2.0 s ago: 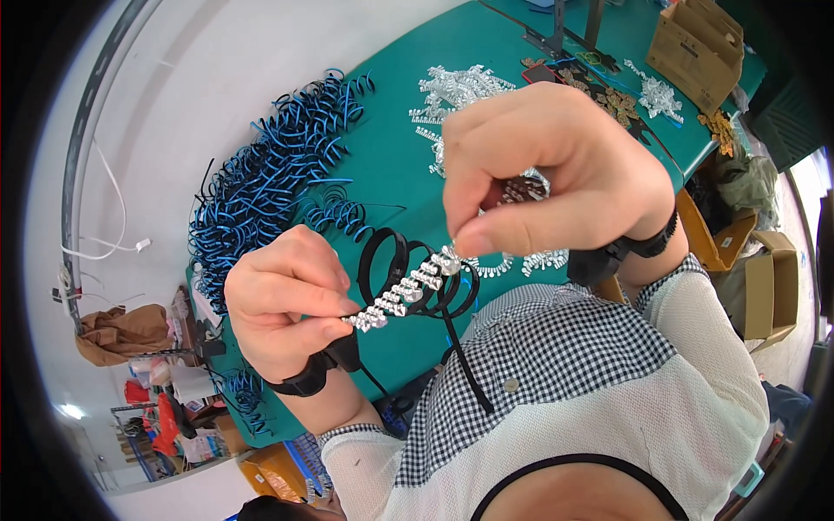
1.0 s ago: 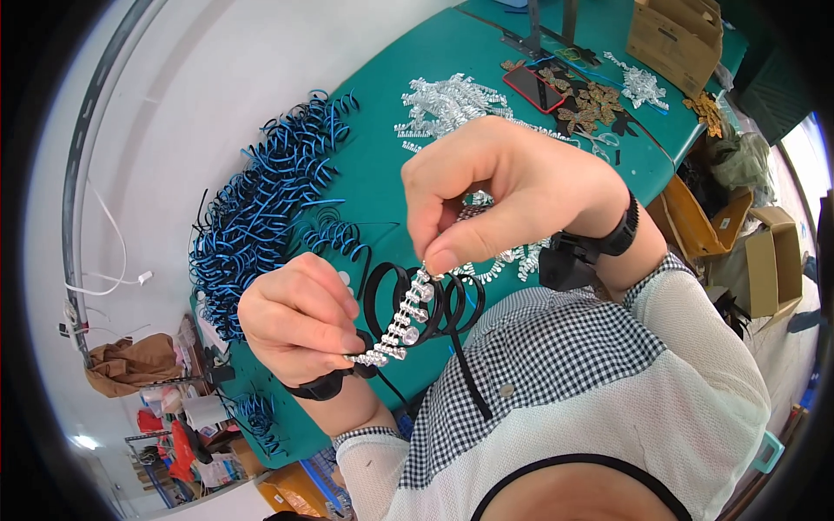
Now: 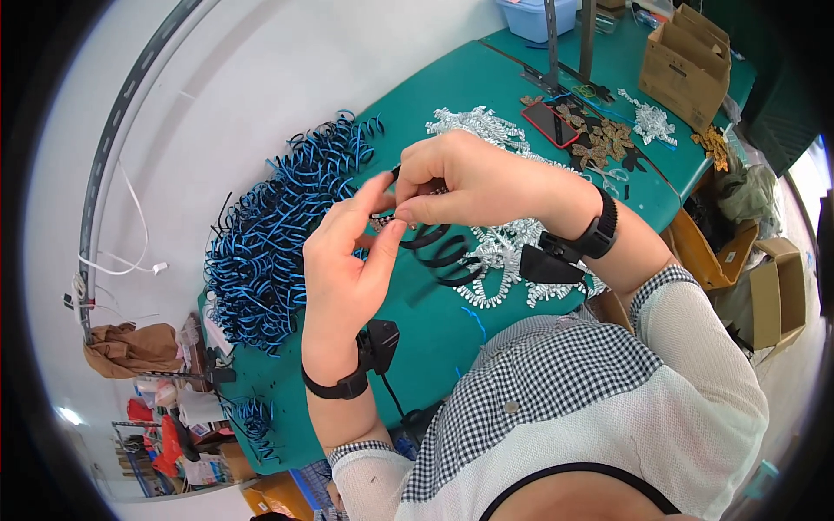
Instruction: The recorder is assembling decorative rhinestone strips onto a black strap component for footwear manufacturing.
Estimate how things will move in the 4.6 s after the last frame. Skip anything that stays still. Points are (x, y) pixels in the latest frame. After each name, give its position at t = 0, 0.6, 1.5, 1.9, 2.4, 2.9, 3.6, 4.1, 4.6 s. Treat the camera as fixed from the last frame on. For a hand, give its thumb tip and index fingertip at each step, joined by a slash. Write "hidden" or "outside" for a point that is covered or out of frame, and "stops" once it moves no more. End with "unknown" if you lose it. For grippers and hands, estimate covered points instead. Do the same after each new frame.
black spiral strap: (427, 237) (372, 269) (397, 297) (394, 282) (410, 276) (425, 278) (418, 265) (424, 263) (432, 297)
silver rhinestone strip: (391, 219) (406, 263) (405, 293) (411, 291) (424, 293) (427, 293) (423, 279) (423, 286) (410, 283)
left hand: (396, 227)/(385, 177) (354, 293)/(350, 271) (367, 349)/(346, 315) (374, 325)/(359, 295) (384, 329)/(370, 298) (383, 338)/(371, 303) (385, 311)/(368, 288) (377, 309)/(367, 287) (368, 318)/(366, 295)
right hand: (408, 219)/(412, 209) (460, 261)/(462, 247) (456, 256)/(453, 241) (472, 275)/(472, 260) (486, 281)/(483, 260) (482, 271)/(478, 256) (478, 262)/(478, 243) (477, 277)/(475, 259) (459, 257)/(457, 247)

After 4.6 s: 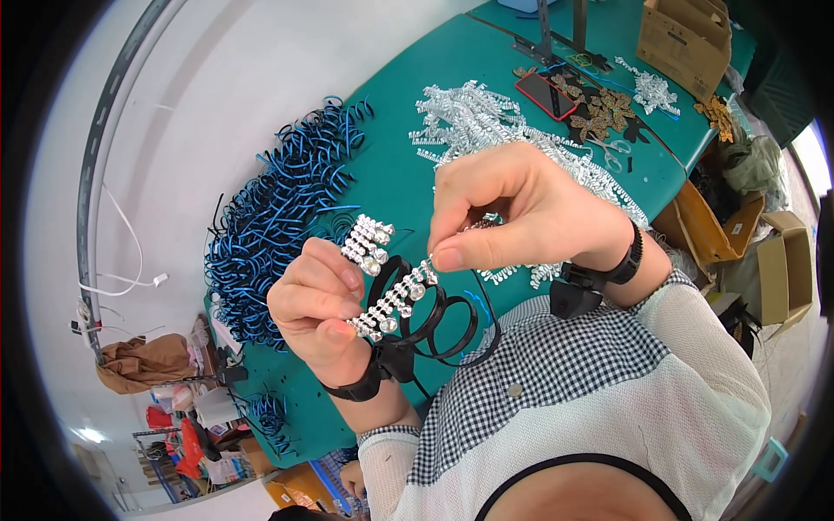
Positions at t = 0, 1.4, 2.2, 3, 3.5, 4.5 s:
black spiral strap: (420, 310) (400, 274) (352, 288) (358, 311) (364, 317) (390, 277)
silver rhinestone strip: (395, 297) (359, 225) (340, 319) (347, 319) (341, 306) (345, 236)
left hand: (353, 338)/(351, 309) (378, 260)/(357, 234) (341, 319)/(321, 294) (326, 356)/(315, 329) (289, 315)/(306, 304) (368, 289)/(351, 259)
right hand: (446, 267)/(443, 252) (387, 253)/(384, 240) (444, 325)/(438, 312) (406, 275)/(398, 262) (379, 284)/(360, 270) (373, 260)/(372, 248)

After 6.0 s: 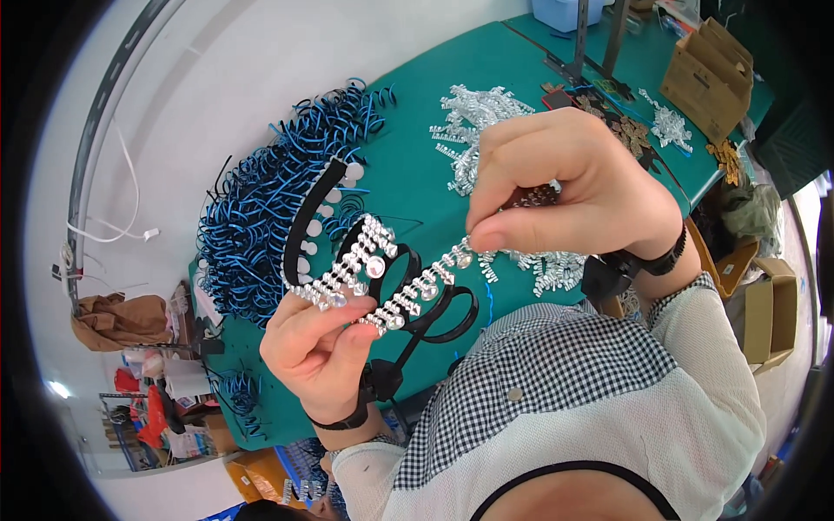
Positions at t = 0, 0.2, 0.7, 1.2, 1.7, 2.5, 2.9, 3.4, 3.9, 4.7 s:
black spiral strap: (401, 267) (407, 275) (417, 288) (400, 287) (419, 274) (406, 272) (391, 278) (395, 265) (388, 277) (415, 276)
silver rhinestone strip: (384, 293) (380, 287) (387, 286) (378, 254) (396, 236) (397, 263) (384, 277) (363, 255) (356, 266) (386, 258)
left hand: (389, 323)/(358, 298) (387, 350)/(354, 322) (373, 341)/(370, 318) (337, 271)/(367, 255) (334, 302)/(342, 277) (398, 302)/(388, 282) (378, 311)/(369, 289) (377, 298)/(365, 272) (374, 323)/(353, 299) (393, 315)/(368, 304)
right hand: (488, 246)/(487, 225) (479, 252)/(478, 230) (451, 270)/(439, 257) (437, 277)/(438, 270) (434, 265)/(442, 255) (465, 269)/(465, 255) (506, 265)/(513, 252) (537, 353)/(540, 335) (542, 257)/(542, 241) (567, 276)/(562, 253)

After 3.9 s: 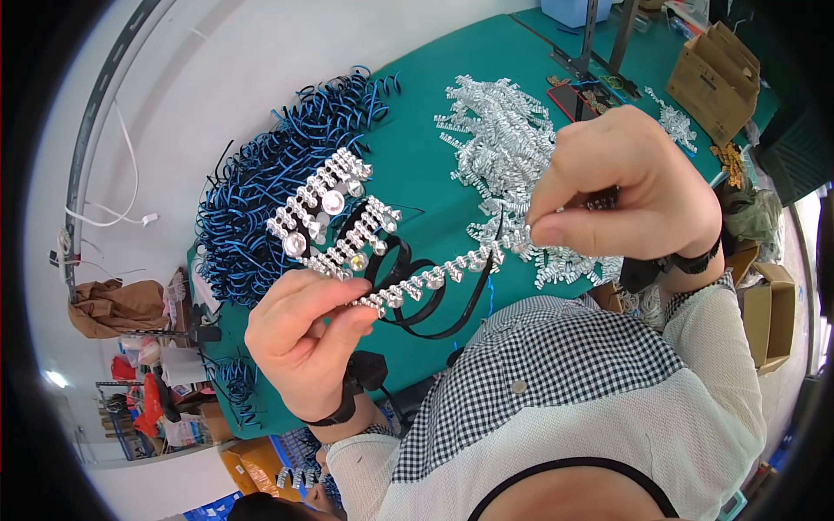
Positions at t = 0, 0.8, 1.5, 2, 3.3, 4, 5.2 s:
black spiral strap: (391, 260) (418, 260) (420, 293) (423, 272) (371, 282) (420, 255) (416, 246)
silver rhinestone strip: (358, 247) (391, 239) (408, 273) (405, 246) (350, 253) (390, 219) (397, 224)
left hand: (375, 308)/(354, 282) (395, 300)/(370, 288) (383, 367)/(350, 314) (391, 347)/(364, 304) (321, 252)/(319, 252) (398, 269)/(388, 242) (406, 269)/(403, 252)
right hand: (550, 242)/(551, 226) (576, 262)/(573, 237) (520, 234)/(506, 230) (576, 286)/(566, 268) (427, 270)/(409, 263) (432, 242)/(431, 234) (522, 234)/(522, 228)

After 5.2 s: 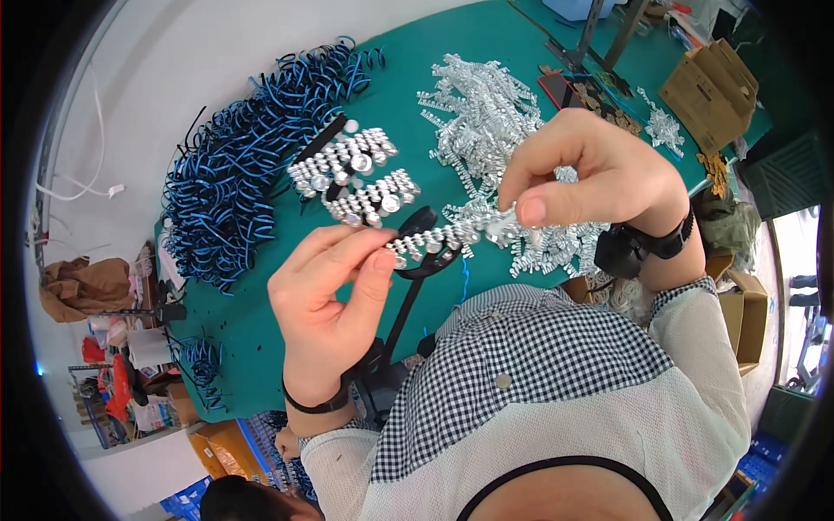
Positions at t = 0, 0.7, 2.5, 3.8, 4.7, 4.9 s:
black spiral strap: (397, 228) (373, 235) (379, 182) (380, 229) (402, 220) (391, 235)
silver rhinestone strip: (378, 202) (366, 214) (367, 175) (389, 240) stops
left hand: (385, 254)/(382, 234) (369, 260)/(360, 252) (383, 251)/(378, 224) (410, 315)/(368, 280) (382, 327)/(370, 286) (382, 320)/(380, 279)
right hand: (522, 223)/(518, 216) (527, 172)/(531, 163) (557, 291)/(563, 261) (537, 200)/(528, 186) (487, 250)/(455, 235) (484, 252)/(452, 242)

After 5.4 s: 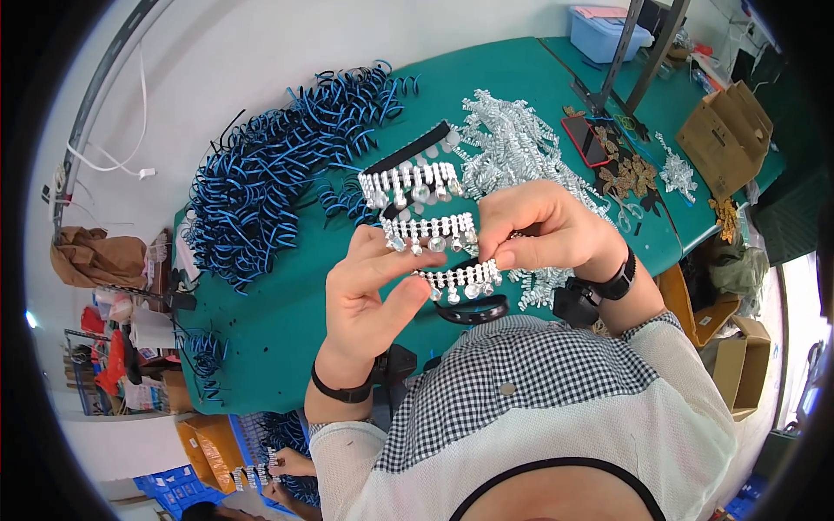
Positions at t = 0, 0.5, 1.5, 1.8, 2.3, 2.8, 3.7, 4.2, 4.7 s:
black spiral strap: (430, 241) (435, 233) (415, 231) (426, 233) (423, 234) (415, 229) (436, 202) (414, 219) (413, 217)
silver rhinestone strip: (427, 229) (430, 244) (416, 251) (423, 252) (419, 254) (411, 219) (428, 198) (419, 225) (418, 224)
left hand: (427, 286)/(431, 252) (441, 298)/(434, 265) (434, 310)/(414, 281) (429, 308)/(414, 287) (407, 308)/(406, 250) (381, 294)/(400, 235) (449, 257)/(447, 229) (433, 285)/(430, 261) (401, 279)/(402, 263)
right hand: (498, 267)/(485, 263) (499, 270)/(489, 262) (513, 288)/(518, 276) (504, 269)/(503, 253) (487, 277)/(468, 254) (476, 266)/(470, 253) (468, 247)/(461, 231) (523, 243)/(525, 231) (517, 257)/(530, 253)

